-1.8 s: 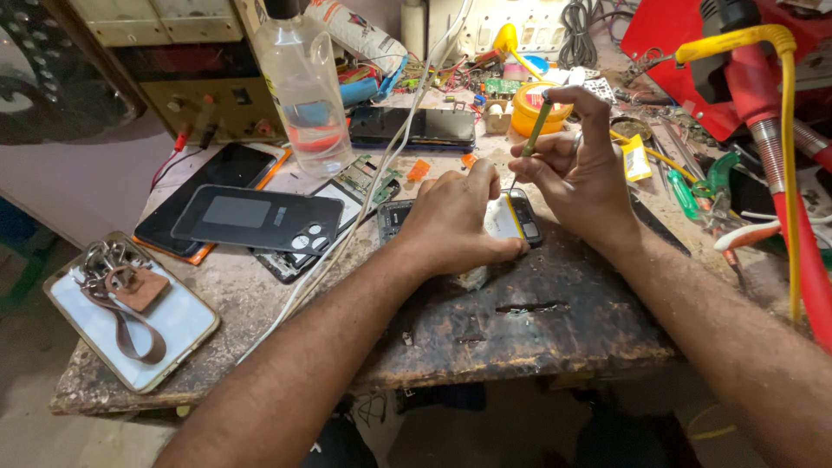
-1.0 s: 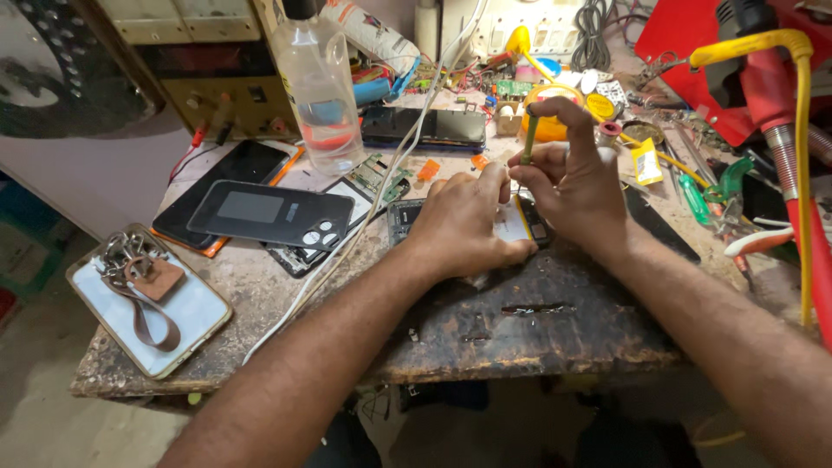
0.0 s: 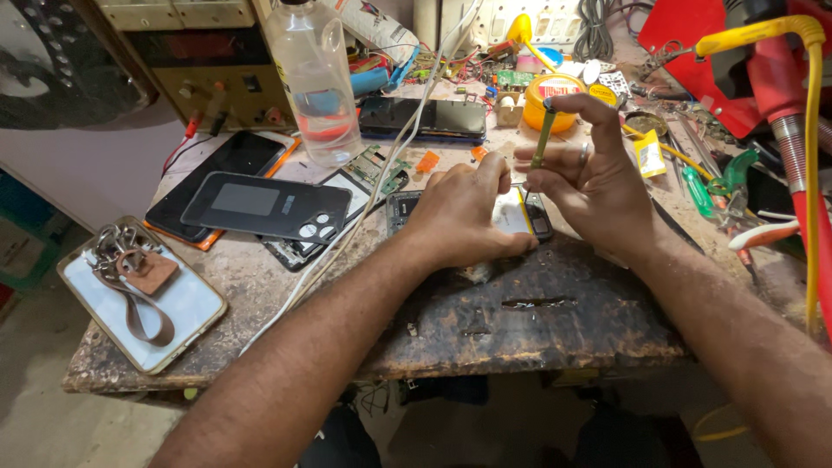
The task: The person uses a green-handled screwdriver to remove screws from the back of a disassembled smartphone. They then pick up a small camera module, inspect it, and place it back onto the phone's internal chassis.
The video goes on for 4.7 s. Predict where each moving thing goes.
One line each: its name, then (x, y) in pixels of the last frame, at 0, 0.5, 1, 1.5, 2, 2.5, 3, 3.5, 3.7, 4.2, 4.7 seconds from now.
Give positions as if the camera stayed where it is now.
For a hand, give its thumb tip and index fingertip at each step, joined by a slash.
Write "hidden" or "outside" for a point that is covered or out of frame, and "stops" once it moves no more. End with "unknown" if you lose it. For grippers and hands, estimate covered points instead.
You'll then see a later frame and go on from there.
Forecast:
green-handled screwdriver: (542, 140) (554, 136) (551, 152) (547, 159) (595, 116) (531, 148) (542, 132) (520, 183) (519, 188) (515, 199) (523, 194)
opened smartphone with exposed white battery: (486, 216) (483, 215) (472, 218) (472, 218) (472, 218) (501, 227) (534, 248) stops
left hand: (527, 244)/(503, 182) (525, 245)/(500, 184) (476, 177)/(482, 150) (468, 184)/(483, 180) (483, 243)/(451, 184) (521, 271)/(500, 192) (468, 264)/(459, 162) (462, 277)/(470, 194) stops
right hand: (531, 185)/(559, 116) (531, 173)/(572, 102) (538, 187)/(566, 116) (534, 191)/(560, 126) (570, 140)/(622, 60) (514, 158)/(526, 142) (523, 145)/(529, 150) (497, 200)/(506, 201) (500, 209)/(507, 203) (501, 219)/(499, 205) (510, 216)/(505, 195)

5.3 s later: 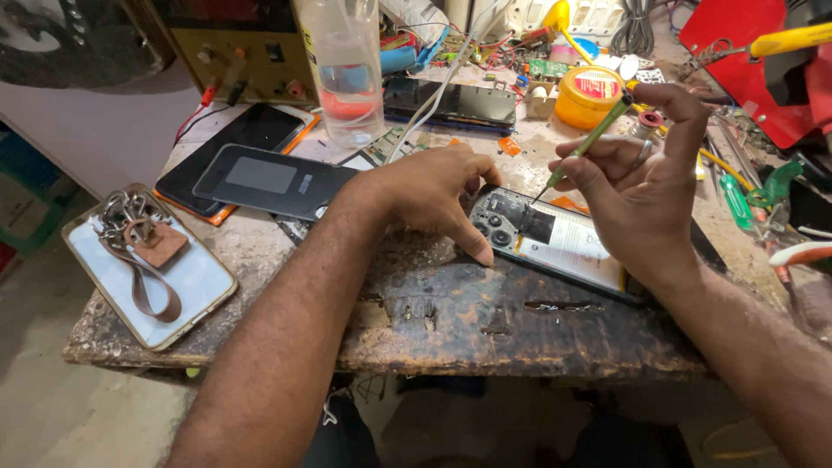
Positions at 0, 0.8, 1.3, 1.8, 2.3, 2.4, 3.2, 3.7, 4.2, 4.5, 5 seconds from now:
green-handled screwdriver: (585, 146) (574, 153) (575, 151) (564, 158) (562, 165) (555, 156) (541, 159) (535, 161) (548, 148) (584, 111) (550, 137)
left hand: (480, 265)/(491, 186) (480, 266)/(494, 183) (481, 264)/(493, 183) (481, 264)/(493, 183) (485, 264)/(493, 185) (505, 254)/(495, 184) (515, 232)/(491, 188) (527, 242)/(490, 189) (526, 247)/(493, 185) (484, 269)/(493, 186) (486, 267)/(496, 185)
right hand: (571, 160)/(631, 105) (561, 172)/(608, 116) (562, 170)/(608, 114) (563, 179)/(597, 121) (545, 172)/(600, 120) (554, 171)/(589, 124) (529, 179)/(557, 116) (528, 193)/(553, 121) (531, 183)/(570, 110) (589, 133)/(573, 129) (528, 149)/(541, 128)

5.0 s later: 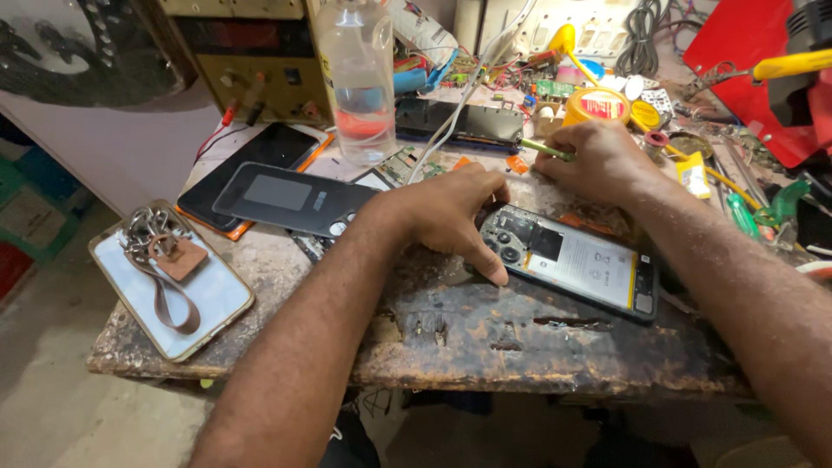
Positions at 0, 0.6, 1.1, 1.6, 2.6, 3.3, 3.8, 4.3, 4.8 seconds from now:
green-handled screwdriver: (556, 153) (555, 217) (552, 223) (565, 191) (564, 196) (565, 193) (552, 192) stops
right hand: (535, 165)/(548, 145) (533, 232)/(534, 225) (527, 243)/(535, 239) (568, 209)/(575, 159) (551, 218)/(597, 163) (553, 211)/(595, 146) (553, 208)/(586, 152) (549, 209)/(597, 152) (553, 212)/(605, 151)

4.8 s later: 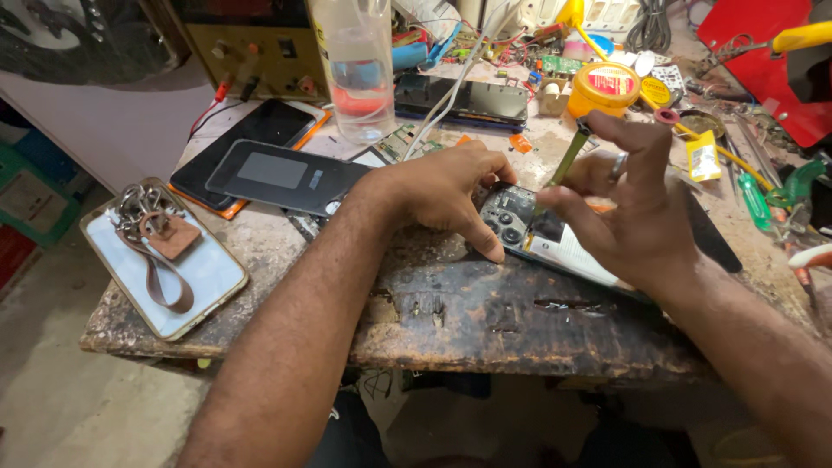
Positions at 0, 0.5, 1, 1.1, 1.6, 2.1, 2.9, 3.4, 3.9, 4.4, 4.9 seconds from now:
green-handled screwdriver: (560, 172) (549, 181) (550, 185) (549, 185) (618, 97) (586, 86) (588, 91) (580, 139) (605, 133) (587, 212) (585, 214)
opened smartphone with exposed white battery: (566, 241) (564, 246) (566, 248) (564, 249) (576, 240) (583, 239) (584, 234) (584, 234) (588, 219) (582, 216) (580, 215)
left hand: (491, 261)/(508, 182) (491, 260)/(506, 183) (493, 260)/(507, 185) (495, 262)/(507, 185) (499, 254)/(511, 180) (512, 262)/(517, 184) (514, 259)/(519, 182) (514, 256)/(517, 181) (521, 243)/(518, 168) stops
right hand: (557, 194)/(612, 131) (544, 209)/(574, 144) (537, 216)/(573, 148) (539, 213)/(574, 145) (599, 110)/(667, 41) (565, 103)/(618, 41) (569, 108)/(616, 48) (549, 157)/(552, 140) (581, 152)/(596, 157) (559, 224)/(559, 215) (560, 228)/(555, 217)

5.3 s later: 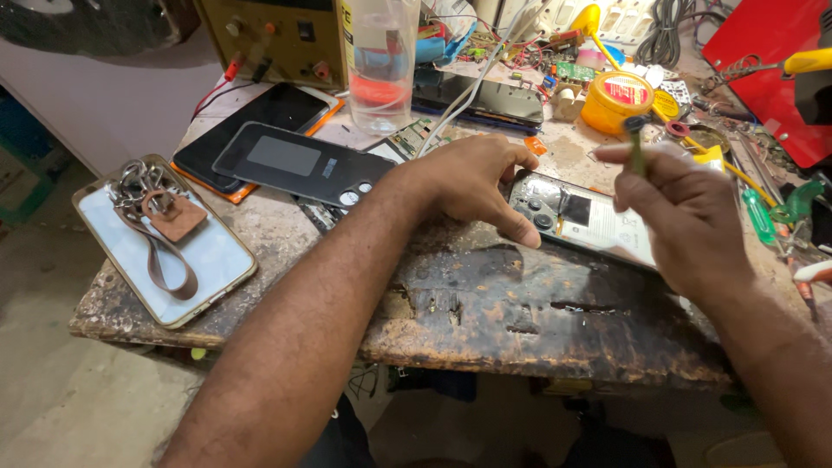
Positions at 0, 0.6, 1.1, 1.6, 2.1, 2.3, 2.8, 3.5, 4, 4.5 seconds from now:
green-handled screwdriver: (638, 164) (613, 172) (612, 174) (609, 176) (601, 180) (607, 176) (612, 172) (604, 175) (626, 163) (650, 153)
left hand: (525, 249)/(527, 164) (514, 250)/(528, 166) (512, 253)/(529, 165) (528, 187)/(527, 169) (516, 197)/(527, 169) (529, 197)/(539, 180) (531, 212)/(529, 205) (519, 181)/(505, 167) (544, 244)/(549, 224) (564, 197)/(558, 194)
right hand: (615, 185)/(603, 165) (601, 186)/(665, 139) (598, 188)/(659, 136) (598, 188)/(661, 138) (593, 195)/(652, 144) (593, 192)/(656, 140) (600, 187)/(664, 137) (595, 190)/(655, 137) (609, 174)/(682, 123) (633, 164)/(719, 116)

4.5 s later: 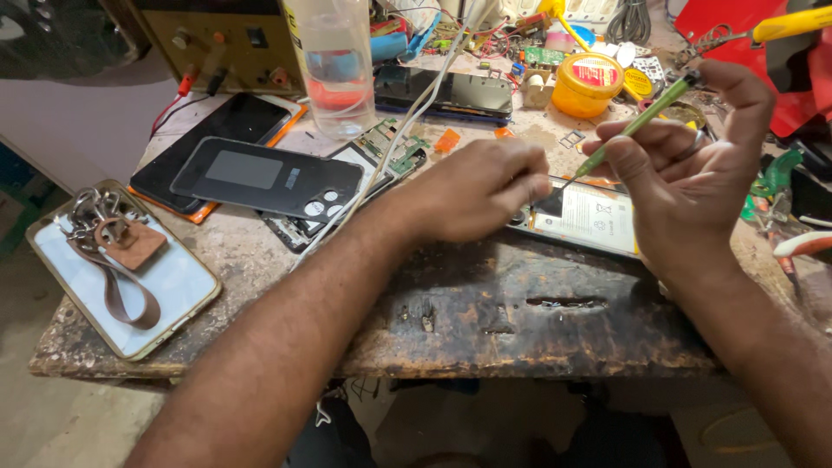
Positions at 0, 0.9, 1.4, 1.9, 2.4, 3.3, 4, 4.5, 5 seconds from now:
green-handled screwdriver: (625, 134) (622, 133) (626, 131) (629, 141) (645, 136) (644, 136) (625, 141) (578, 162) (573, 171)
left hand: (542, 185)/(536, 183) (527, 169)/(537, 154) (531, 160)/(524, 168) (541, 204)/(534, 197) (547, 181)/(540, 195) (543, 169)/(542, 201) (554, 204)/(545, 203) (503, 224)/(533, 223) (508, 226)/(536, 220)
right hand: (610, 147)/(691, 91) (607, 143)/(689, 89) (614, 144)/(700, 90) (610, 146)/(711, 104) (627, 152)/(734, 103) (621, 146)/(733, 106) (606, 153)/(701, 106) (562, 183)/(618, 119) (564, 187)/(624, 130)

